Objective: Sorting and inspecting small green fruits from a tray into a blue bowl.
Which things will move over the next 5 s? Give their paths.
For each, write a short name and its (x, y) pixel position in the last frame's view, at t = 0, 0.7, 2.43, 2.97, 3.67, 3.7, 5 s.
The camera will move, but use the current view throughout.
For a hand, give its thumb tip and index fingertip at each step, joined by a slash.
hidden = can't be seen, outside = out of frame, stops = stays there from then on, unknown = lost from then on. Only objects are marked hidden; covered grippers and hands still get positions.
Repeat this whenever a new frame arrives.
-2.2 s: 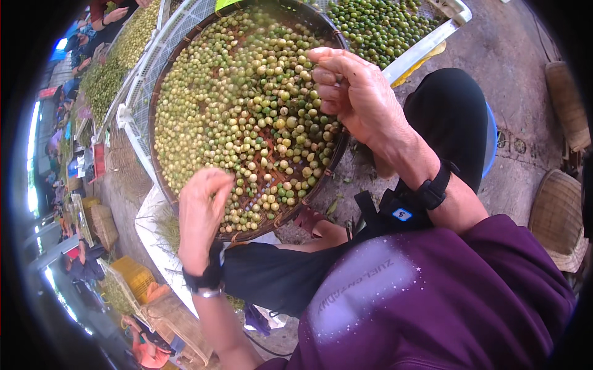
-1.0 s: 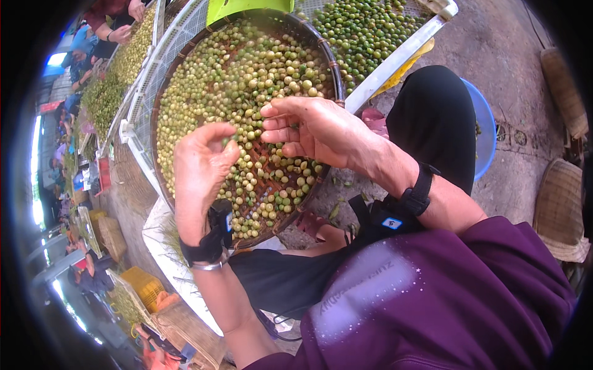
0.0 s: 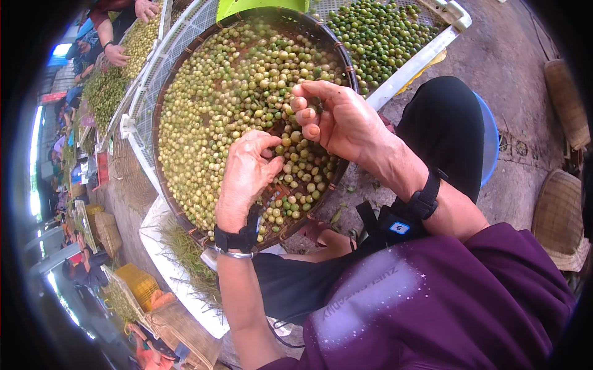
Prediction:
handful of dark green fruits: (315, 104) (297, 117) (319, 100) (343, 83) (350, 77) (351, 77) (358, 78)
left hand: (278, 159)/(278, 143) (264, 152)/(266, 144) (301, 184)/(304, 174) (311, 166)/(315, 157) (276, 143)/(275, 138) (274, 144)/(273, 139) (267, 147)/(274, 140)
right hand: (305, 85)/(299, 93) (287, 100)/(283, 109) (310, 79)/(301, 90) (331, 61)/(321, 66) (339, 52)/(329, 60) (341, 51)/(330, 58) (347, 48)/(336, 57)

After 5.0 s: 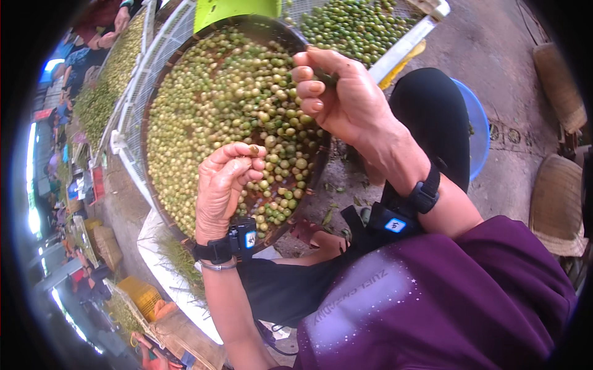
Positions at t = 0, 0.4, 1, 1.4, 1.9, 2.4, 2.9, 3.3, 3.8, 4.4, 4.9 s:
handful of dark green fruits: (326, 79) (324, 79) (309, 81) (340, 48) hidden hidden hidden hidden hidden hidden hidden
handful of yellow-green fruits: hidden hidden hidden hidden hidden hidden (311, 105) (299, 109) stops
left hand: (244, 157)/(251, 148) (239, 156)/(243, 149) (173, 288)/(173, 285) (154, 261)/(153, 250) (168, 203)/(183, 174) (257, 108)/(229, 83) (244, 220)/(230, 189) (205, 128)/(203, 122) (208, 122)/(210, 118) (212, 119)/(208, 113) (210, 153)/(207, 147)
right hand: (312, 49)/(302, 60) (311, 50)/(298, 63) (307, 50)/(296, 62) (348, 21)/(332, 32) (269, 94)/(243, 115) (289, 95)/(278, 104) (307, 81)/(295, 90) (294, 86)/(282, 96) stops

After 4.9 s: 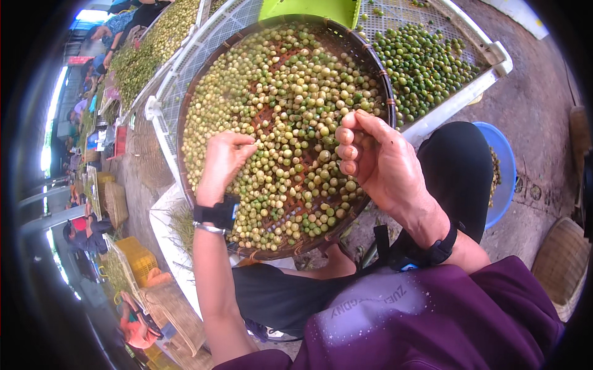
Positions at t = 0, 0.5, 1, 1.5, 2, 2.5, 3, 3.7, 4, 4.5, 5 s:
handful of yellow-green fruits: (363, 141) (345, 149) (338, 157) (336, 152) (335, 151) (338, 146) (330, 150) (338, 140) (345, 138) (343, 147) (556, 144)
few small pale yellow fruits: hidden hidden hidden hidden hidden hidden (254, 143) (304, 141) (284, 163) (258, 193) (535, 175)
left hand: (253, 148)/(250, 141) (253, 148)/(257, 144) (269, 122)/(266, 113) (269, 124)/(272, 115) (268, 133)/(269, 125) (282, 144)/(280, 131) (251, 142)/(251, 127) (298, 149)/(305, 137) (250, 169)/(253, 148) (211, 195)/(240, 170) (542, 178)/(548, 164)
right hand: (361, 117)/(348, 125) (339, 130)/(325, 135) (334, 131)/(321, 136) (355, 115)/(316, 129) (360, 118)/(312, 125) (362, 114)/(316, 120) (350, 115)/(308, 124) (349, 117)/(318, 116) (363, 111)/(318, 112) (347, 131)/(315, 116) (566, 150)/(563, 105)

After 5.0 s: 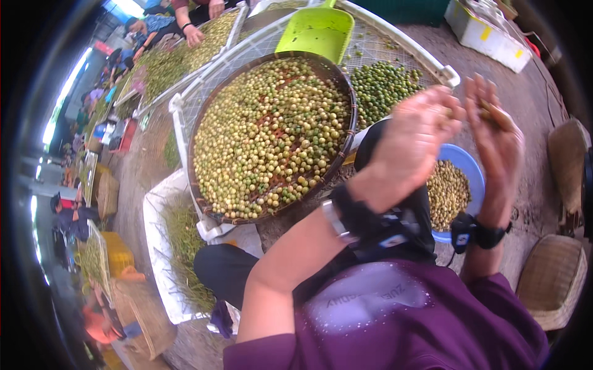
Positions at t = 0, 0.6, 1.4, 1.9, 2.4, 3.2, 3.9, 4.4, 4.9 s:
left hand: (451, 112)/(457, 106) (496, 163)/(499, 156) (205, 191)/(207, 188) (261, 187)/(256, 178) (273, 181)/(266, 167) (279, 147)/(279, 140) (241, 153)/(229, 138) (227, 194)/(203, 160) (223, 129)/(224, 122)
right hand: (493, 111)/(485, 81) (488, 175)/(493, 169) (517, 93)/(504, 80) (274, 173)/(265, 185) (270, 167)/(272, 182) (314, 125)/(309, 128) (293, 143)/(288, 149) (297, 140)/(291, 146) (302, 139)/(295, 144)

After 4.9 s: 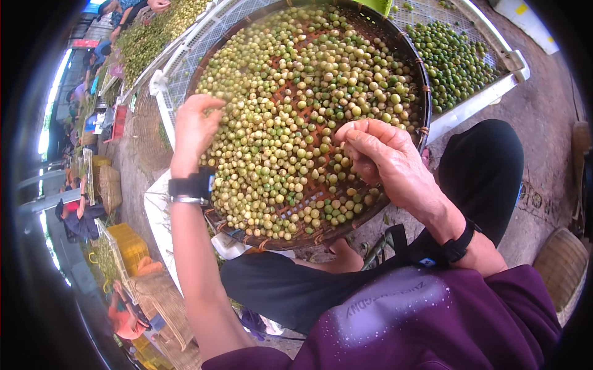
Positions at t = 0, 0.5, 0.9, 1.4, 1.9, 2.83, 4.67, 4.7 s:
left hand: (221, 110)/(221, 100) (246, 124)/(246, 119) (266, 130)/(269, 124) (247, 158)/(244, 154) (255, 160)/(252, 153) (230, 139)/(230, 135) (193, 107)/(192, 113) (195, 108)/(193, 114)
right hand: (354, 136)/(341, 142) (349, 134)/(338, 144) (347, 136)/(336, 146) (349, 136)/(337, 145) (348, 135)/(337, 145) (346, 134)/(335, 144) (331, 270)/(325, 261) (331, 267)/(325, 257)

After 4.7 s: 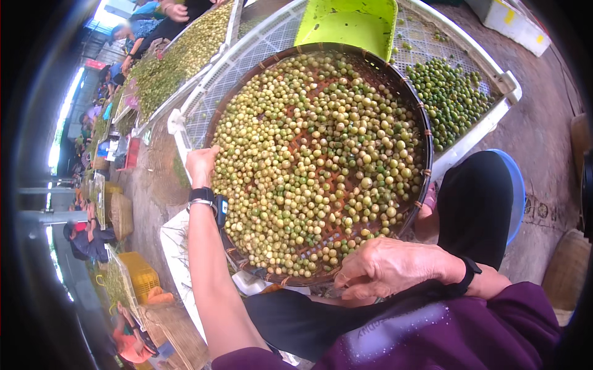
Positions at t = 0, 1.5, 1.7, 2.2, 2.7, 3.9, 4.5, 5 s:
left hand: (216, 147)/(214, 153) (236, 111)/(234, 107) (240, 107)/(237, 106) (242, 100)/(243, 91) (246, 100)/(248, 91) (555, 111)/(545, 130) (175, 184)/(170, 180) (247, 183)/(243, 184)
right hand: (350, 296)/(344, 288) (362, 270)/(355, 261) (362, 265)/(356, 256) (358, 259)/(352, 254) (357, 260)/(353, 255) (365, 244)/(352, 261) (379, 213)/(368, 223) (369, 201)/(358, 209)

